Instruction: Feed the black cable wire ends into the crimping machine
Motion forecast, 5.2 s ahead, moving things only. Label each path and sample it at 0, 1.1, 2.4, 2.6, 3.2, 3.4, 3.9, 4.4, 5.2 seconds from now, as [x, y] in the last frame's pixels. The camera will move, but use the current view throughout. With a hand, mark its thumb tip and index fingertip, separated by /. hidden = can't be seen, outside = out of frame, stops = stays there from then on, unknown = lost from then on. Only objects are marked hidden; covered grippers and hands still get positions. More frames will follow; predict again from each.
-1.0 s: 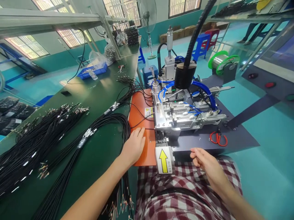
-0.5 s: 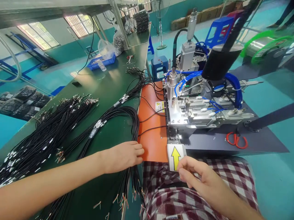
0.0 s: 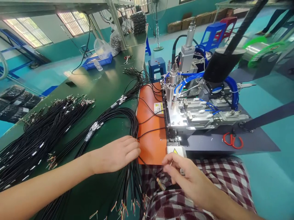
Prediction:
black cable with stripped wire ends: [142, 161] [148, 140] [149, 139] [149, 137] stops
left hand: [135, 153]/[137, 156] [177, 139]/[181, 137] [176, 139]/[178, 136] [176, 137]/[178, 136] [176, 136]/[173, 140] [177, 138]/[173, 142] [177, 139]/[174, 143] [178, 143]/[174, 146] [179, 139]/[174, 144]
right hand: [166, 163]/[162, 167] [188, 134]/[184, 141] [180, 138]/[182, 143] [174, 140]/[176, 145] [178, 138]/[179, 142] stops

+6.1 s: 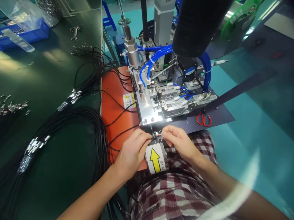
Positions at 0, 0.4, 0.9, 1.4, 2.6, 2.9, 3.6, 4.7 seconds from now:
left hand: [149, 141]/[154, 141] [146, 141]/[155, 135] stops
right hand: [161, 132]/[164, 138] [160, 131]/[163, 136] [159, 131]/[162, 136] [159, 131]/[162, 136] [161, 132]/[163, 137] [159, 131]/[162, 137] [160, 132]/[162, 138] [159, 131]/[160, 134]

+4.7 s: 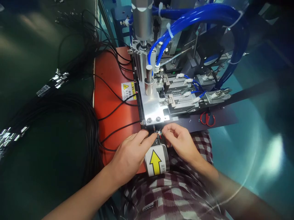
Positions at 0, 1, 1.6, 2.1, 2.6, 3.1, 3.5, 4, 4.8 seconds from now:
right hand: [162, 131]/[163, 133] [162, 129]/[164, 136] [161, 128]/[164, 135] [162, 128]/[165, 135] [162, 128]/[163, 135] [163, 132]/[164, 140] [165, 136]/[164, 139] stops

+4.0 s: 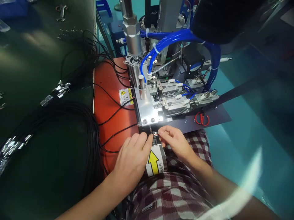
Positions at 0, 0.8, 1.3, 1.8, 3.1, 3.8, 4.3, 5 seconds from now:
black cable with stripped wire ends: [112, 152] [111, 150] [112, 149] [117, 131] stops
black cable with stripped wire ends: hidden hidden hidden hidden [123, 159] [103, 163] [102, 162] [102, 158]
left hand: [145, 146]/[152, 136] [147, 144]/[155, 136] [130, 164]/[132, 145] [131, 162]/[130, 145] [120, 164]/[125, 163] [157, 150]/[156, 151] [159, 150]/[154, 147] [151, 141]/[150, 144]
right hand: [158, 130]/[161, 137] [158, 132]/[162, 138] [157, 136]/[160, 140] [177, 135]/[172, 137] [168, 159]/[161, 152] [170, 144]/[169, 150] [154, 149]/[157, 152] [157, 143]/[158, 145]

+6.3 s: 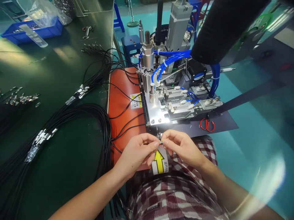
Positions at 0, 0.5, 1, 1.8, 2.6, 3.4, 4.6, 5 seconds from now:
left hand: [162, 142]/[160, 145] [160, 139]/[158, 144] [161, 143]/[160, 147] [162, 141]/[159, 146] [156, 140]/[159, 139] [155, 140]/[161, 136] stops
right hand: [161, 139]/[164, 145] [160, 141]/[162, 145] [161, 140]/[164, 145] [161, 140]/[162, 146] [165, 135]/[168, 141] [165, 132]/[167, 137] [167, 133]/[167, 138] [166, 132]/[167, 135]

